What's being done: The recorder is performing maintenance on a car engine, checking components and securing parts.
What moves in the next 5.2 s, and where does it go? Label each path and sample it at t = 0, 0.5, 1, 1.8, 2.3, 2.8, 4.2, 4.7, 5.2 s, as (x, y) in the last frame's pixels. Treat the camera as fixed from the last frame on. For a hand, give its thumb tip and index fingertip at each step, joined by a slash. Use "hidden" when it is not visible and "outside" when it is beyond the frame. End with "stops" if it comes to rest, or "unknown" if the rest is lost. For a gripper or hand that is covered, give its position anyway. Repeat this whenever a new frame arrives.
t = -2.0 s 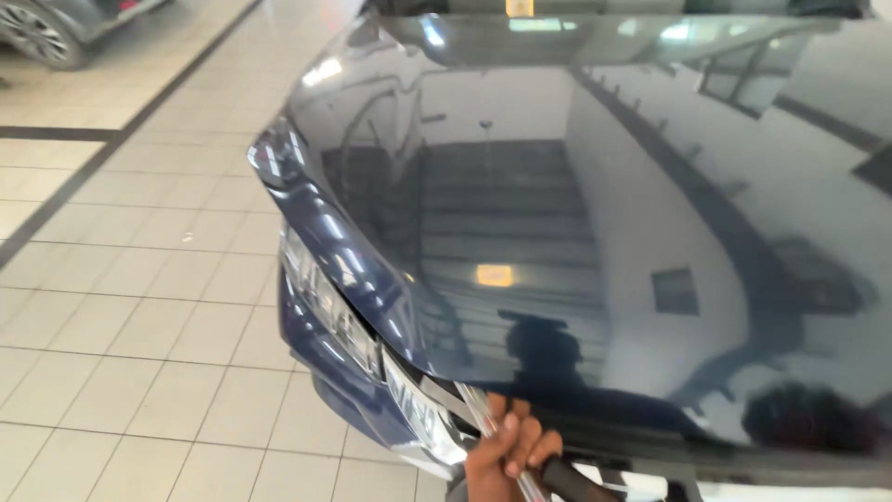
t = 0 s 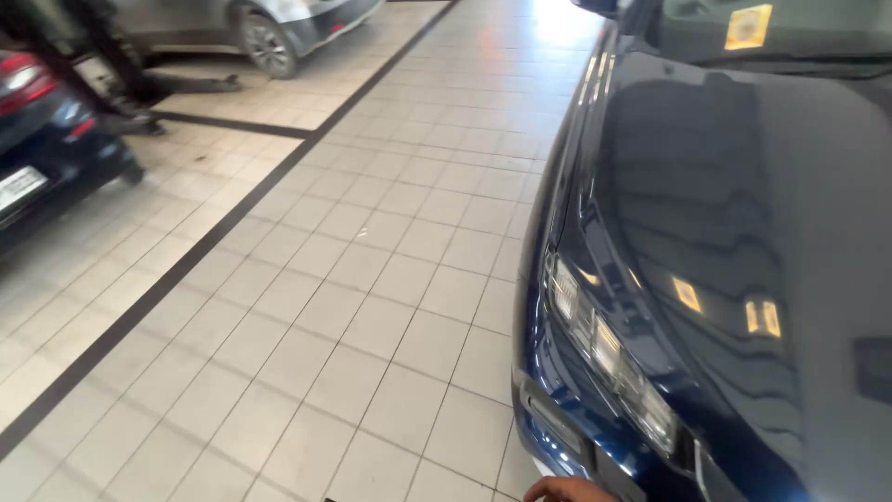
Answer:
battery hydrometer with black nozzle: hidden hidden (307, 287) (351, 244) (362, 343) outside outside hidden hidden
right hand: (547, 499)/(534, 496) (494, 375)/(492, 373) (413, 248)/(417, 250) (377, 276)/(379, 279) unknown

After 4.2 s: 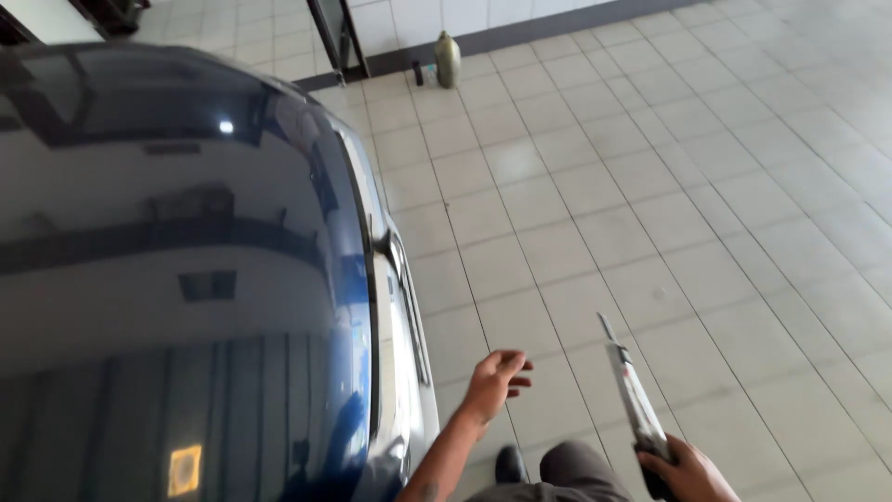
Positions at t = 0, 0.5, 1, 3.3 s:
battery hydrometer with black nozzle: (636, 399) (647, 248) (570, 112) (475, 99)
left hand: (519, 357)/(525, 359) (478, 318)/(469, 325) (492, 232)/(491, 239) unknown
right hand: (642, 454)/(651, 448) (654, 273)/(661, 271) (582, 119)/(587, 123) (490, 100)/(492, 99)

